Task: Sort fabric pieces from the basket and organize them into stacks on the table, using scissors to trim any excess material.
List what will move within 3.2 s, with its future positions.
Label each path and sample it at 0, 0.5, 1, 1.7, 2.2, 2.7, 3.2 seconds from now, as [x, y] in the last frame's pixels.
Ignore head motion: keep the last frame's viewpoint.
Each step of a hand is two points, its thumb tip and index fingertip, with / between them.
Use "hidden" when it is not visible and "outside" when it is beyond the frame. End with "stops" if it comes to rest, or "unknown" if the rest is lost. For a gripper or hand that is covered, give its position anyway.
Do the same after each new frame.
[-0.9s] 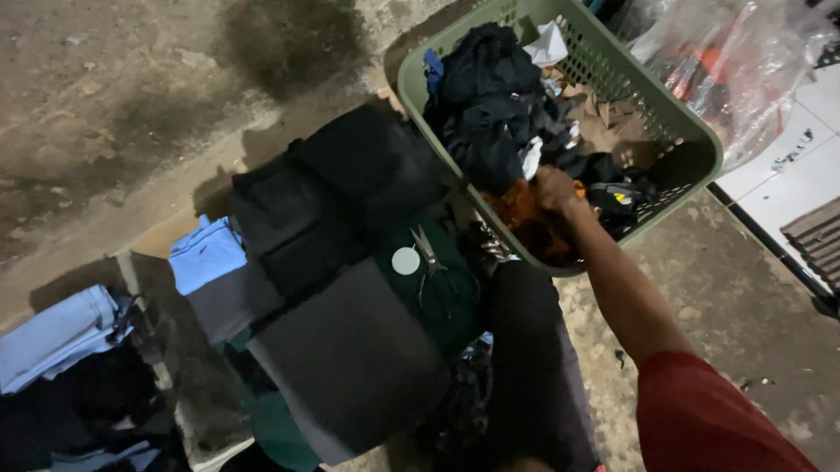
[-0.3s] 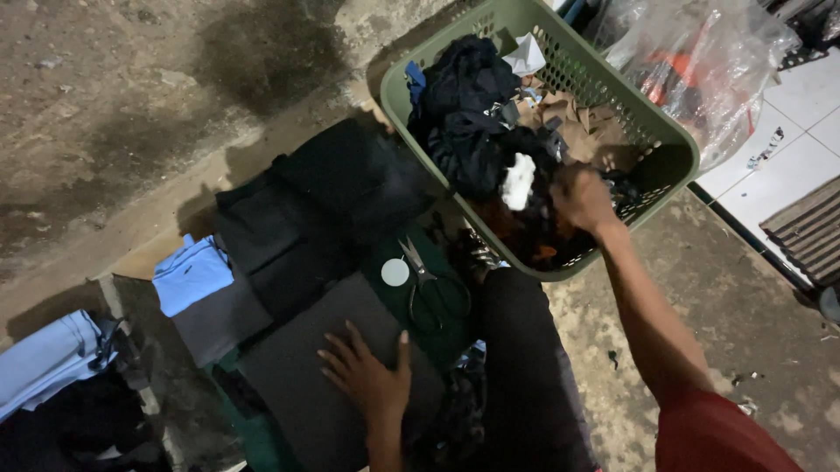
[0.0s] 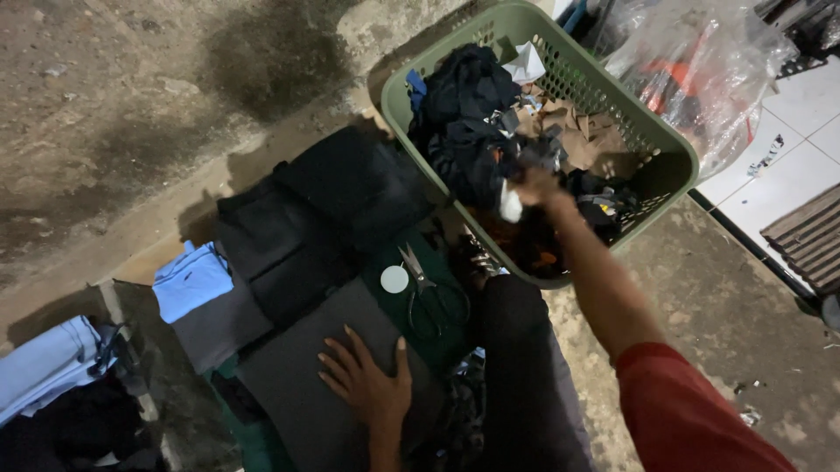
bundle of black fabric: [467, 115] [467, 115] [466, 101] [542, 126] [563, 129] [569, 120] [590, 116]
orange fabric piece: [560, 231] [560, 231] [560, 231] [550, 197] [529, 214] [556, 204] [545, 199]
small white fabric scrap: [511, 202] [497, 223] [497, 223] hidden hidden hidden hidden
right hand: [511, 185]/[511, 179] [487, 213]/[499, 197] [444, 155]/[460, 105] [624, 155]/[619, 156] [502, 155]/[530, 127] [584, 152]/[593, 152] [569, 155]/[589, 119]

